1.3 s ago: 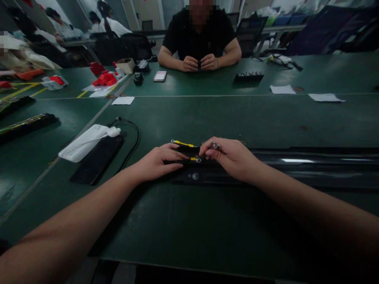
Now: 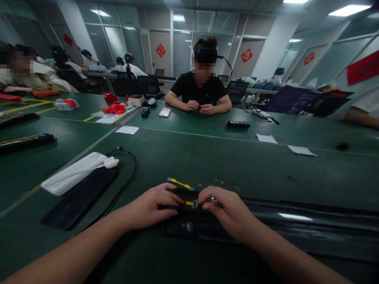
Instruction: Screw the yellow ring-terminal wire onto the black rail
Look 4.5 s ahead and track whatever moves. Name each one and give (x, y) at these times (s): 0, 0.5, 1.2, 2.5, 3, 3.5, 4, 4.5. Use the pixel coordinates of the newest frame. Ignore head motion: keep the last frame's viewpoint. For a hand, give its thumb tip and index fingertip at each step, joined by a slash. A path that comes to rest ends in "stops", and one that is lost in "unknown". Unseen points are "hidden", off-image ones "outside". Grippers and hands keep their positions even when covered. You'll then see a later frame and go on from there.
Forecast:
small silver socket wrench: (213, 199) (214, 198) (216, 196) (212, 200) (215, 196) (211, 191) (214, 196) (212, 197)

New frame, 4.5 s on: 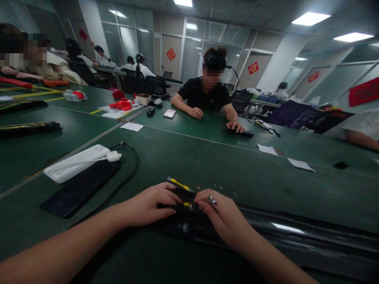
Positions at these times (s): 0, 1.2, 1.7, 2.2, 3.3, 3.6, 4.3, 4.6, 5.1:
small silver socket wrench: (211, 200) (215, 192) (218, 197) (214, 199) (212, 200) (212, 197) (211, 198) stops
right hand: (202, 202)/(196, 206) (208, 194)/(205, 203) (207, 198)/(201, 201) (205, 200)/(199, 203) (203, 203)/(199, 206) stops

